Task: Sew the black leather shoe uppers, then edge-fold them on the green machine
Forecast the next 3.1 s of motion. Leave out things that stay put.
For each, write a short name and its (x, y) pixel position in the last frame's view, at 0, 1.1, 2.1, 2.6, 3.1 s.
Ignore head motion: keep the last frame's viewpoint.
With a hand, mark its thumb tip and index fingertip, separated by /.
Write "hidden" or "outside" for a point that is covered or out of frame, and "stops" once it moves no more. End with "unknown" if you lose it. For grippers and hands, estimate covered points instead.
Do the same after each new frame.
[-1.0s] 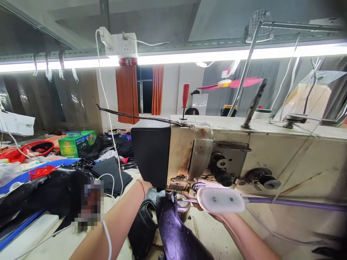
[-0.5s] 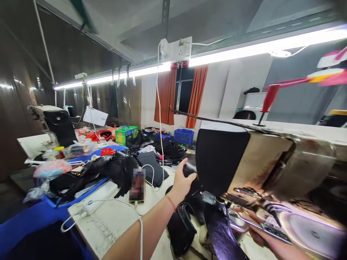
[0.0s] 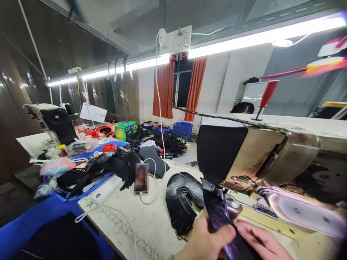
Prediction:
black leather shoe upper: (223, 224) (229, 232) (211, 212) (216, 218) (224, 226)
left hand: (226, 222)/(227, 221) (228, 229)/(215, 208) (220, 221)/(211, 210) (223, 223)/(212, 216) (222, 213)/(215, 207)

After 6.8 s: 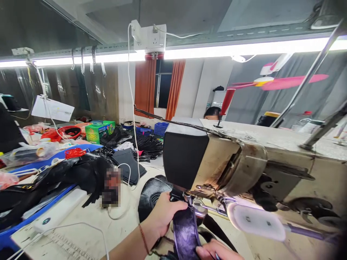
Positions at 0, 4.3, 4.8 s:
black leather shoe upper: (185, 231) (151, 193) (151, 193)

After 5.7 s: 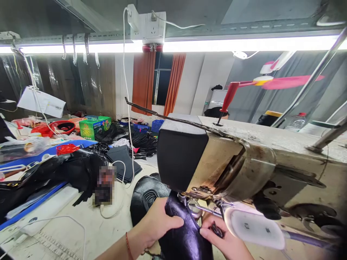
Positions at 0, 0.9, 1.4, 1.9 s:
black leather shoe upper: (184, 233) (179, 222) stops
left hand: (183, 223)/(186, 214) (184, 234)/(174, 217) (183, 234)/(172, 219) (185, 231)/(175, 221)

